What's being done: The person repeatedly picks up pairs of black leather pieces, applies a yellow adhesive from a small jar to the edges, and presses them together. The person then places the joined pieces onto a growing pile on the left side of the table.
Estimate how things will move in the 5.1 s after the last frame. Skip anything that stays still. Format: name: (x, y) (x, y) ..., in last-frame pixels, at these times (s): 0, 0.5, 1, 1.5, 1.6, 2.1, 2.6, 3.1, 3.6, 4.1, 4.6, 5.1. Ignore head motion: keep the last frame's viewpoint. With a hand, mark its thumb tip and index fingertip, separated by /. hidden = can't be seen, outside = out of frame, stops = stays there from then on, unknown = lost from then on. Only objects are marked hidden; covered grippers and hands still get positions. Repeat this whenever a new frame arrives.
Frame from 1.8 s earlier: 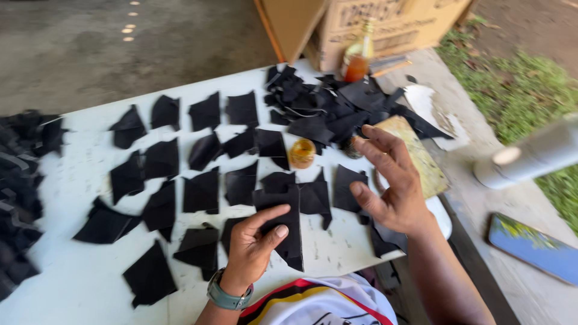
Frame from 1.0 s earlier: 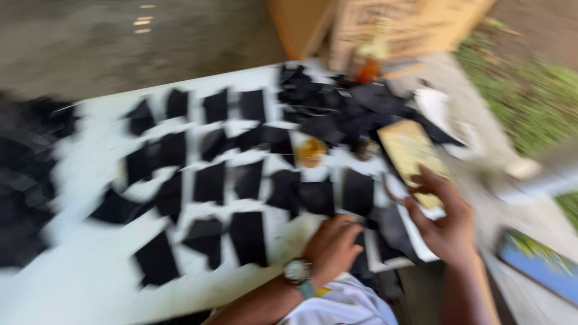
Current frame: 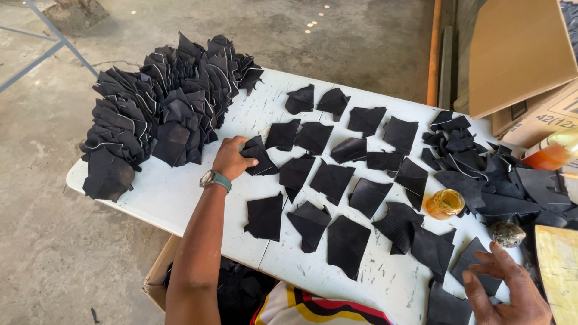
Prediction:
black leather piece pair: (258, 157) (242, 158) (410, 221) (412, 217) (411, 218) (406, 216) (407, 218) (408, 215) (442, 229) (427, 314) (426, 263) (441, 269)
left hand: (255, 163)/(246, 140) (236, 158)/(228, 148) (385, 208)/(379, 182) (402, 204)/(410, 199) (398, 203)/(399, 180) (395, 197)/(396, 197) (397, 203)/(399, 200) (406, 209)/(395, 189) (417, 234)/(421, 200) (393, 316)/(390, 312) (406, 262)/(416, 240) (412, 264)/(425, 238)
right hand: (470, 274)/(496, 248) (455, 275)/(477, 245) (385, 232)/(423, 190) (424, 252)/(457, 212) (422, 254)/(454, 215) (413, 246)/(443, 213) (406, 248)/(445, 215) (411, 243)/(450, 216) (439, 257)/(477, 220) (429, 222)/(438, 203) (458, 243)/(466, 222) (466, 298)/(462, 246)

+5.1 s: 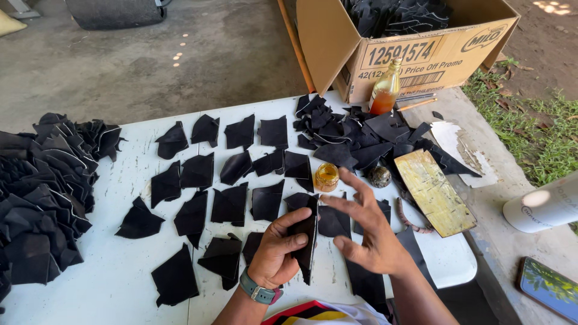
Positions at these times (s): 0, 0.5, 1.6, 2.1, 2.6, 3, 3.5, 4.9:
black leather piece pair: (303, 237) (302, 234) (298, 236) (297, 238) (286, 231) (286, 227) (291, 226) (281, 212)
left hand: (304, 239)/(307, 212) (301, 235)/(303, 210) (298, 234)/(299, 210) (296, 235)/(298, 210) (287, 227)/(284, 210) (284, 231)/(282, 208) (289, 232)/(288, 203) (281, 225)/(275, 195)
right hand: (338, 247)/(324, 206) (330, 258)/(319, 224) (329, 254)/(313, 219) (318, 256)/(311, 219) (331, 192)/(331, 169) (326, 190)/(329, 170) (325, 254)/(308, 216) (291, 260)/(298, 239)

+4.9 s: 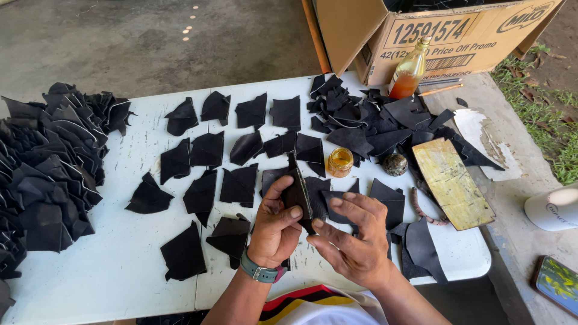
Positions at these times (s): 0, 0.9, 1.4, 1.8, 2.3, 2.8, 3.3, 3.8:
black leather piece pair: (298, 197) (298, 200) (303, 203) (300, 205) (312, 225) (324, 229) (331, 248) (324, 244)
left hand: (298, 211)/(292, 180) (295, 213)/(291, 185) (299, 211)/(291, 188) (299, 213)/(296, 186) (306, 231)/(310, 200) (322, 234)/(326, 216) (333, 252)/(334, 220) (161, 186)/(133, 177)
right hand: (307, 246)/(316, 226) (320, 269)/(319, 231) (322, 245)/(340, 203) (332, 281)/(324, 240) (331, 237)/(328, 196) (420, 199)/(426, 159) (427, 195)/(442, 164) (403, 192)/(423, 170)

